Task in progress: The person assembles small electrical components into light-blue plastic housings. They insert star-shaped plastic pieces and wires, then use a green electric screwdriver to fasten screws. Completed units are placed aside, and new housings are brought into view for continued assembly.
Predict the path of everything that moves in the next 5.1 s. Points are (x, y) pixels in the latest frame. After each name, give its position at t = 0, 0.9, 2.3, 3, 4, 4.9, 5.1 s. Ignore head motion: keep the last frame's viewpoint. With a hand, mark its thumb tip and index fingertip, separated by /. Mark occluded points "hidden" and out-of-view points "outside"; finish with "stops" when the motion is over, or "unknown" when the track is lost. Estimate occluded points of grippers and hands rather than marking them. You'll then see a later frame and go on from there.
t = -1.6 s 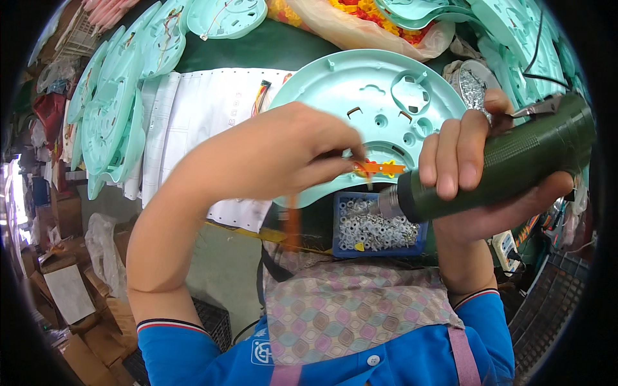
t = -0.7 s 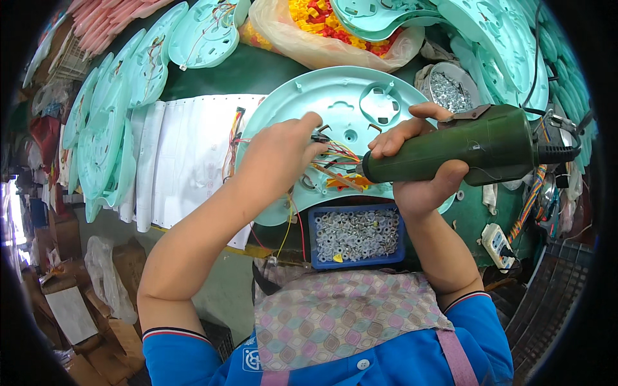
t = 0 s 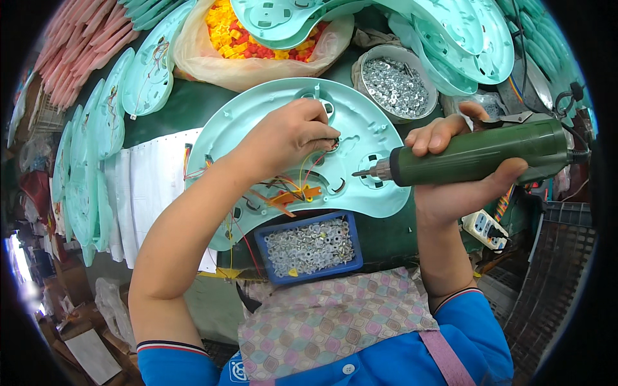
green electric screwdriver: (475, 154) (501, 119) (479, 125) (453, 93) (443, 114) (438, 109) (436, 108)
left hand: (325, 149)/(337, 135) (387, 102)/(389, 94) (326, 139)/(328, 127) (323, 153)/(327, 143) (314, 156)/(322, 123) (314, 156)/(313, 139) (318, 156)/(315, 143)
right hand: (531, 176)/(460, 100) (531, 139)/(486, 62) (521, 160)/(442, 61) (485, 116)/(396, 55) (502, 176)/(381, 45) (481, 153)/(374, 61) (470, 147)/(368, 71)

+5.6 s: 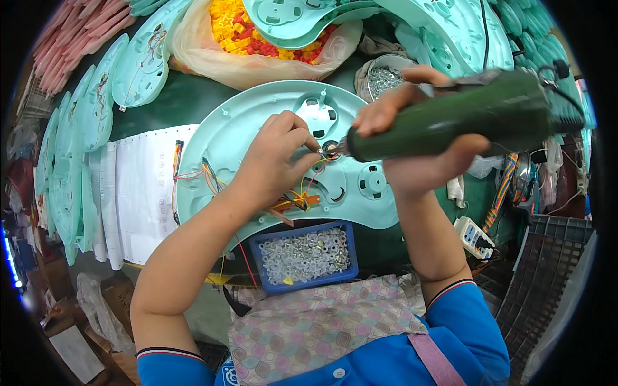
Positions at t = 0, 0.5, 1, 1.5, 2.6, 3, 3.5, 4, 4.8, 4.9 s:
green electric screwdriver: (452, 121) (462, 129) (461, 135) (461, 141) (473, 126) stops
wire harness with orange boards: (299, 196) (298, 195) (301, 198) (302, 199) (277, 192) (269, 201) (279, 208) (276, 208) (270, 209) (282, 206)
wire harness with orange boards: (212, 180) (212, 180) (212, 180) (212, 180) (223, 189) (212, 196) (220, 190) (231, 179) (239, 187) (223, 180)
left hand: (311, 161)/(312, 146) (314, 161)/(334, 144) (315, 164)/(335, 147) (316, 164)/(336, 148) (211, 175)/(209, 182) (199, 184)/(195, 183) (214, 185)/(200, 184) (229, 190)/(213, 181) (216, 198)/(216, 196) (203, 194)/(201, 193)
right hand: (502, 162)/(400, 61) (498, 164)/(411, 73) (504, 189)/(417, 74) (503, 191)/(410, 65) (292, 191)/(286, 165) (275, 196)/(267, 180) (269, 215)/(258, 210) (257, 214)/(254, 204) (277, 195)/(274, 185) (299, 171)/(297, 156)

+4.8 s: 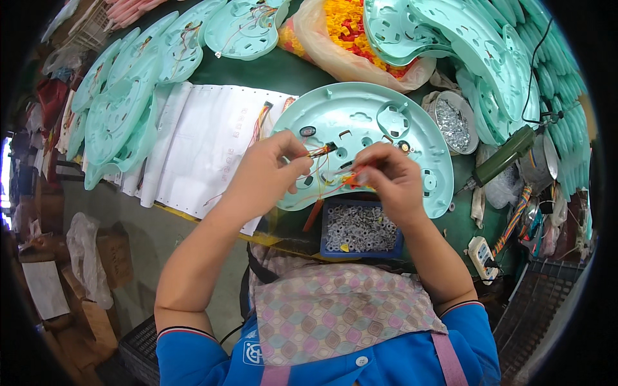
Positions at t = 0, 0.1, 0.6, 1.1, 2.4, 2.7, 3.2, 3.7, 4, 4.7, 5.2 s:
light-blue plastic housing: (360, 145) (360, 145) (360, 145) (360, 145) (360, 145) (360, 145) (360, 145) (360, 145) (360, 145) (253, 21) (135, 45)
wire harness with orange boards: (352, 179) (362, 178) (357, 175) (357, 170) (360, 177) (356, 178) (362, 177) (365, 179) (364, 178) (290, 17) hidden
wire harness with orange boards: (314, 159) (299, 150) (271, 137) hidden (239, 183) stops
left hand: (303, 158)/(300, 157) (290, 151)/(286, 151) (271, 148)/(288, 117) (332, 125)/(324, 121) (338, 164)/(334, 146) (331, 175)/(323, 153) (337, 173)/(338, 156) (349, 163)/(359, 148) (344, 167)/(358, 142) (173, 85)/(163, 71) (109, 63)/(111, 70)
right hand: (362, 168)/(362, 159) (386, 153)/(385, 142) (361, 159)/(355, 137) (361, 166)/(359, 151) (358, 156)/(352, 148) (347, 155)/(342, 152) (373, 147)/(373, 144) (384, 155)/(385, 151) (389, 160)/(391, 157) (433, 162)/(426, 138) (415, 161)/(402, 139)

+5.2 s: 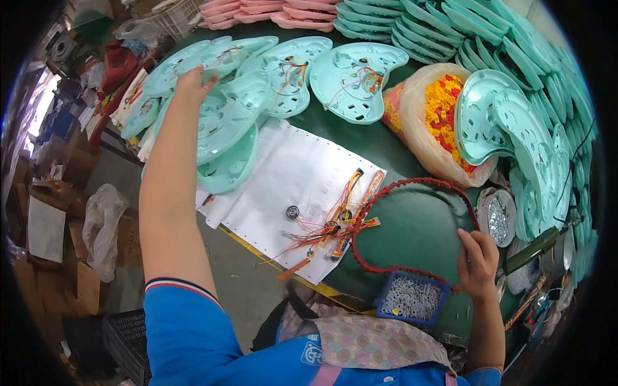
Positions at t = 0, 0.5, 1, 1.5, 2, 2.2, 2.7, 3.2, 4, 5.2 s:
light-blue plastic housing: (230, 114) (231, 88) (421, 230) (427, 228) stops
red plastic star: hidden hidden hidden hidden hidden hidden (433, 197) (415, 257) (422, 257) (422, 257)
yellow plastic star: hidden hidden hidden hidden hidden hidden (437, 244) (424, 259) (430, 260) (424, 259)
left hand: (201, 63)/(198, 70) (204, 122)/(201, 104) (341, 201)/(352, 203) (386, 190)/(394, 173) (419, 156)/(426, 141) (428, 161)/(436, 147) (425, 202)/(436, 193) (399, 257)/(411, 257) (407, 280)/(411, 276) (402, 287)/(412, 282)
right hand: (465, 248)/(462, 231) (486, 216)/(487, 199) (455, 265)/(459, 248) (447, 242)/(449, 233) (459, 156)/(458, 142) (448, 168)/(447, 155) (443, 245)/(441, 236) (421, 260)/(426, 251) (428, 296)/(427, 287) (424, 261)/(426, 258)

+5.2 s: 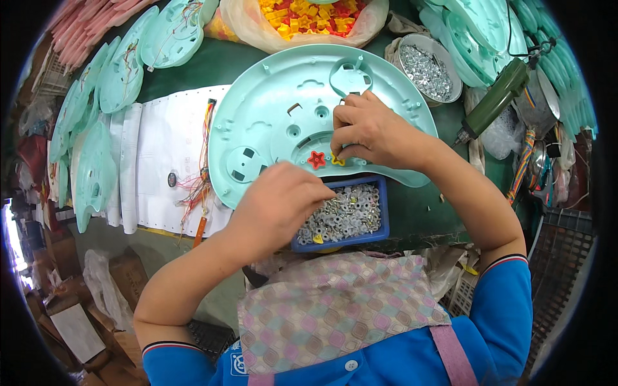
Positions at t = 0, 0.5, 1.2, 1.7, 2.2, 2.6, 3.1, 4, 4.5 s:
green electric screwdriver: (493, 100) (493, 100) (493, 100) (520, 123) (451, 197) (451, 208) (462, 216) (431, 256) (439, 235)
left hand: (313, 207)/(323, 195) (308, 160)/(311, 152) (308, 165)/(313, 157) (310, 159)/(311, 156) (310, 155)/(309, 147) (317, 212)/(320, 197) (317, 219)/(315, 208) (310, 223)/(307, 217) (194, 188)/(189, 183)
right hand: (344, 160)/(343, 155) (345, 157)/(343, 154) (509, 106)/(513, 101) (553, 137)/(514, 85) (474, 274)/(361, 124) (500, 280)/(395, 125) (513, 285)/(428, 127) (482, 327)/(399, 163) (494, 314)/(401, 128)

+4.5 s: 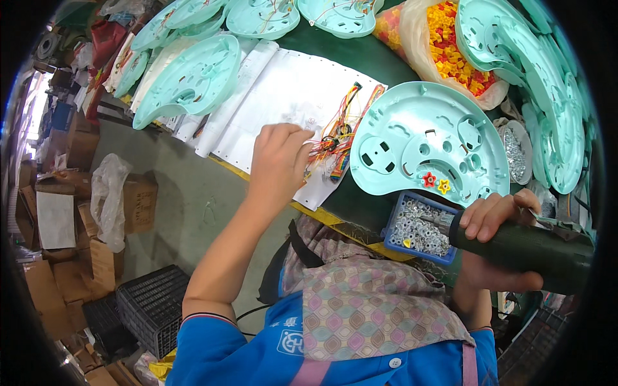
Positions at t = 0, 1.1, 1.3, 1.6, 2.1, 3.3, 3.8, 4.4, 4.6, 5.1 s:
green electric screwdriver: (521, 249) (537, 261) (539, 256) (539, 256) (549, 252) (536, 218) (525, 213) (530, 225) (533, 228) (547, 234)
wire harness with orange boards: (321, 150) (401, 143) (390, 139) (392, 141) (411, 153) (428, 186) (427, 183) (443, 186) stops
left hand: (307, 149)/(307, 142) (401, 120)/(402, 108) (349, 153)/(342, 144) (346, 153)/(336, 145) (417, 121)/(415, 114) (421, 188)/(422, 180) (422, 187)/(423, 179) (428, 203)/(434, 194) (424, 207)/(434, 200) (429, 216)/(440, 207)
right hand: (533, 309)/(518, 184) (542, 317)/(535, 205) (547, 309)/(541, 203) (549, 310)/(543, 204) (560, 300)/(556, 201) (528, 254)/(508, 158) (523, 235)/(486, 159) (534, 284)/(505, 183) (536, 291)/(515, 184) (550, 306)/(549, 189)

